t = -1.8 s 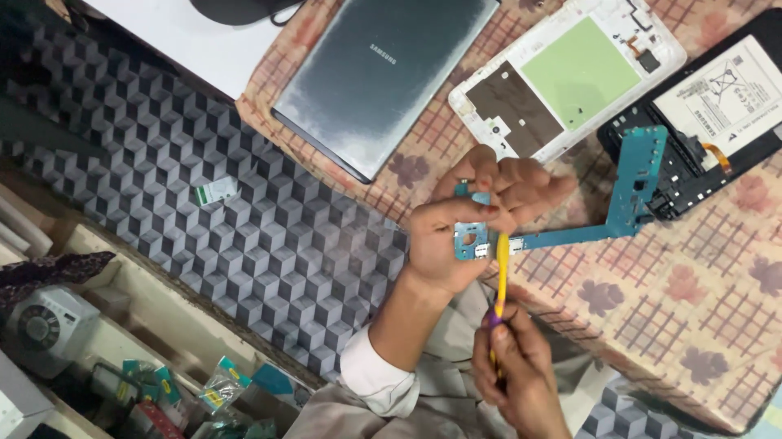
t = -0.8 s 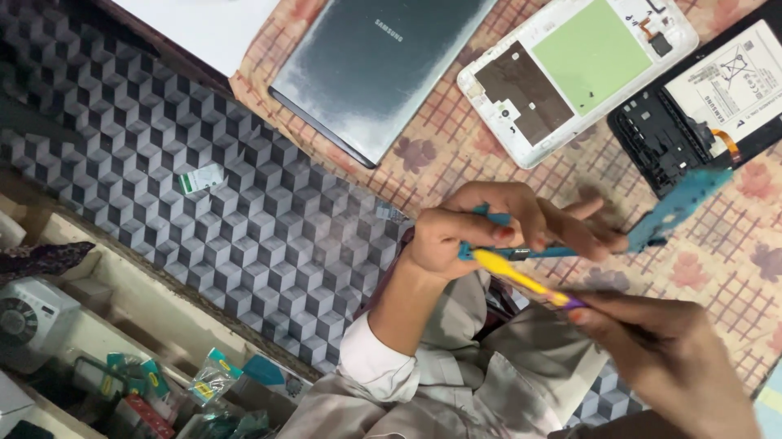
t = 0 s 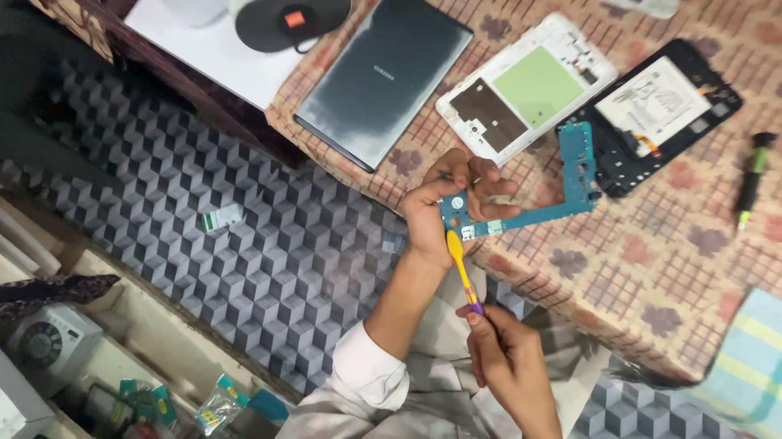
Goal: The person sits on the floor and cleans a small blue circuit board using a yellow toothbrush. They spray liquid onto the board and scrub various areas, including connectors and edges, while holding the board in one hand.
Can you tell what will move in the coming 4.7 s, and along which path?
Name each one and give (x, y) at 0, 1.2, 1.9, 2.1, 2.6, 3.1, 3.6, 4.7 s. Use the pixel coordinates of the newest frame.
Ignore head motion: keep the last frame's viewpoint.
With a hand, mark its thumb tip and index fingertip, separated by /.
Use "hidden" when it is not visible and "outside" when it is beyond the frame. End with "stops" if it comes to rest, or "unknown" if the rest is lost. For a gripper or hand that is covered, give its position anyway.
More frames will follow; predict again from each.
blue circuit board: (535, 216) (533, 236) (535, 226) (541, 221) (536, 225) (533, 227) (537, 226) (542, 235)
yellow toothbrush: (470, 293) (471, 299) (482, 288) (482, 271) (478, 302) (477, 302) (481, 308) (495, 309)
left hand: (451, 182)/(457, 186) (459, 206)/(463, 186) (463, 183)/(467, 169) (460, 195)/(468, 183) (450, 199)/(468, 194) (447, 204)/(463, 201) (446, 211)/(466, 210) (448, 215)/(476, 211)
right hand: (473, 312)/(457, 315) (475, 332)/(471, 326) (481, 307)/(469, 324) (485, 297)/(472, 317) (472, 312)/(466, 333) (477, 320)/(467, 343) (475, 331)/(471, 323) (495, 328)/(477, 329)

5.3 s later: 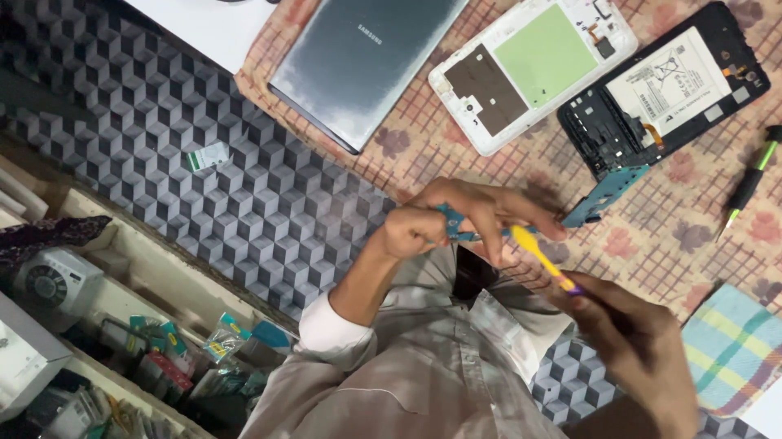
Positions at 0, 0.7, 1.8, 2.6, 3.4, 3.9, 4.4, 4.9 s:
blue circuit board: (547, 228) (559, 204) (564, 203) (555, 207) (529, 196) (526, 207) stops
yellow toothbrush: (560, 277) (540, 280) (542, 280) (546, 280) (498, 268) (495, 268) stops
left hand: (446, 238)/(493, 264) (479, 258)/(499, 272) (480, 254)/(474, 261) (486, 259)/(478, 266) (426, 201)/(491, 127) (424, 190)/(491, 142) (424, 194)/(490, 154) (424, 194)/(485, 157)
right hand: (568, 301)/(557, 274) (549, 306)/(538, 281) (551, 306)/(537, 279) (560, 305)/(542, 282) (503, 285)/(486, 284) (495, 286)/(478, 289) (490, 278)/(472, 287) (485, 282)/(470, 292)

